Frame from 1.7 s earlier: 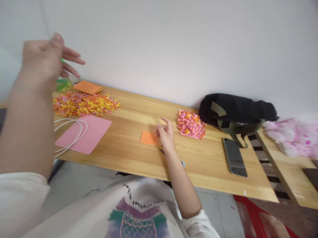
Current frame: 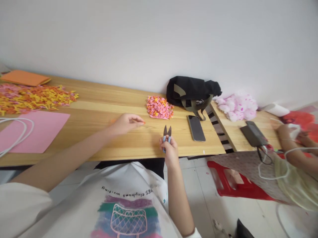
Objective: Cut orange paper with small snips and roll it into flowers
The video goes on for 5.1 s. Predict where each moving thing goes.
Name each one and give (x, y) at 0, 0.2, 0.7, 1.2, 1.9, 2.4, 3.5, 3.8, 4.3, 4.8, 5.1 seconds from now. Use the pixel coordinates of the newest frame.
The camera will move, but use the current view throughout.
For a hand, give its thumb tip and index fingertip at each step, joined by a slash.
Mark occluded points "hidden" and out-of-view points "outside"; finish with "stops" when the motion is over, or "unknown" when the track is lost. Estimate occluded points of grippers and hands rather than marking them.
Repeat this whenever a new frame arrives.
small blue-handled snips: (166, 138) (166, 134) (157, 135) (151, 141) (132, 157) (125, 148) (123, 149) (124, 153) (125, 150) stops
small orange paper square: (143, 123) (146, 130) (139, 141) (131, 144) (119, 135) (117, 131) (112, 135) stops
left hand: (145, 123)/(143, 124) (150, 128)/(146, 133) (140, 141)/(144, 146) (131, 146)/(131, 157) (120, 135)/(117, 150) (120, 131)/(119, 147) (118, 134)/(116, 151) stops
right hand: (162, 141)/(163, 140) (155, 136)/(156, 133) (142, 138)/(147, 140) (138, 142)/(143, 148) (136, 154)/(122, 166) (120, 155)/(121, 161) (122, 155)/(121, 166) stops

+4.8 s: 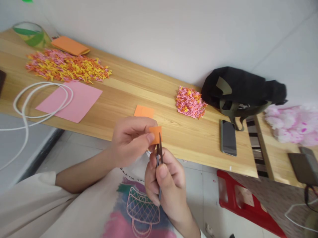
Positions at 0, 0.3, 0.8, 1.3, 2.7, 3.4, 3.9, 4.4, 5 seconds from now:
small blue-handled snips: (160, 155) (160, 154) (159, 154) (159, 153) (161, 152) (159, 157) (185, 134) (177, 134) (189, 140)
small orange paper square: (156, 135) (155, 135) (155, 135) (156, 135) (161, 132) (156, 125) (160, 136) (168, 145) (167, 138)
left hand: (161, 135)/(150, 150) (161, 136)/(149, 151) (160, 136)/(150, 150) (163, 138)/(152, 152) (165, 136)/(155, 149) (156, 126)/(148, 143) (159, 138)/(150, 154) (171, 144)/(169, 145) (167, 135)/(157, 148)
right hand: (157, 164)/(151, 169) (157, 163)/(151, 170) (157, 162)/(151, 170) (156, 161)/(151, 171) (157, 162)/(153, 169) (156, 160)/(151, 170) (167, 137)/(166, 140) (166, 142)/(170, 153) (172, 140)/(170, 150)

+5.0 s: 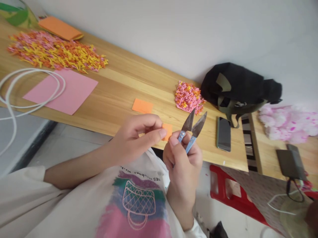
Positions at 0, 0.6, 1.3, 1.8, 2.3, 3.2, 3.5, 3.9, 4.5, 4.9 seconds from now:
small blue-handled snips: (189, 134) (165, 147) (166, 142) (167, 140) (167, 141) (166, 139) (163, 140) stops
small orange paper square: (166, 132) (160, 125) (163, 127) (164, 126) (164, 127) (160, 121) (159, 124) (158, 125) (158, 122) (158, 125)
left hand: (166, 129)/(156, 142) (159, 122)/(150, 140) (162, 125)/(152, 143) (164, 124)/(154, 142) (167, 125)/(156, 141) (161, 121)/(152, 135) (158, 122)/(150, 139) (159, 123)/(150, 140) (158, 120)/(149, 136) (158, 123)/(148, 139)
right hand: (172, 134)/(169, 144) (173, 145)/(151, 165) (168, 147)/(155, 162) (168, 147)/(155, 160) (168, 144)/(158, 160) (170, 141)/(154, 158) (168, 143)/(152, 159) stops

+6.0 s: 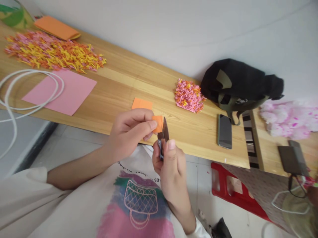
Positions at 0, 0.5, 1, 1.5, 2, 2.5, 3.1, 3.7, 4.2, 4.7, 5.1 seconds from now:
small blue-handled snips: (163, 139) (162, 139) (164, 140) (164, 140) (164, 140) (164, 141) (164, 140) (177, 126) (177, 118) hidden hidden
small orange paper square: (158, 124) (157, 121) (157, 126) (157, 126) (157, 127) (157, 127) (157, 127) (151, 107) (179, 25) outside (151, 18)
left hand: (158, 122)/(148, 138) (156, 119)/(151, 135) (157, 124)/(150, 140) (158, 124)/(151, 142) (156, 125)/(150, 144) (156, 125)/(150, 145) (159, 125)/(151, 144) (150, 104)/(147, 120) (162, 32)/(179, 33) unknown
right hand: (168, 141)/(151, 159) (172, 141)/(152, 160) (171, 142)/(150, 160) (169, 142)/(150, 161) (172, 141)/(152, 161) (169, 143)/(152, 162) (169, 142)/(153, 161) (173, 127)/(175, 128) (175, 113)/(173, 114) (174, 1)/(167, 40) (153, 29)/(161, 49)

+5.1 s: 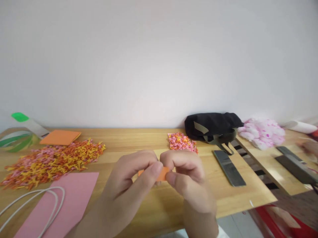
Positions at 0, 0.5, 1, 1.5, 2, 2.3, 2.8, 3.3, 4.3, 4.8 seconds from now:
small orange paper square: (163, 173) (162, 169) (169, 171) (169, 171) (168, 171) (166, 171) (165, 168) (167, 167) (162, 170) (163, 168)
left hand: (161, 162)/(151, 189) (158, 160)/(154, 185) (163, 169)/(163, 193) (165, 168)/(162, 188) (166, 167)/(162, 188) (164, 166)/(158, 188) (167, 166)/(160, 185) (167, 162)/(159, 183) (163, 157)/(159, 181) (163, 155)/(157, 177)
right hand: (164, 173)/(175, 188) (164, 158)/(170, 174) (168, 160)/(177, 174) (170, 161)/(179, 177) (167, 164)/(178, 177) (165, 166)/(179, 178) (163, 162)/(176, 177) (156, 167)/(177, 174) (163, 157)/(177, 174) (161, 156)/(173, 176)

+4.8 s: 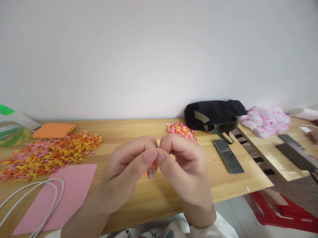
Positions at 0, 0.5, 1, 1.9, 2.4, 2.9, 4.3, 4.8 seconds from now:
small orange paper square: (155, 164) (159, 144) (157, 151) (157, 148) (158, 149) (157, 154) (155, 154) (153, 158)
left hand: (154, 149)/(148, 174) (146, 146)/(157, 141) (154, 156)/(161, 146) (154, 147)/(164, 143) (155, 150)/(164, 145) (156, 156)/(167, 147) (151, 155)/(163, 148) (157, 158)/(159, 155)
right hand: (153, 151)/(167, 172) (164, 140)/(164, 149) (160, 149)/(161, 156) (162, 151)/(160, 158) unknown

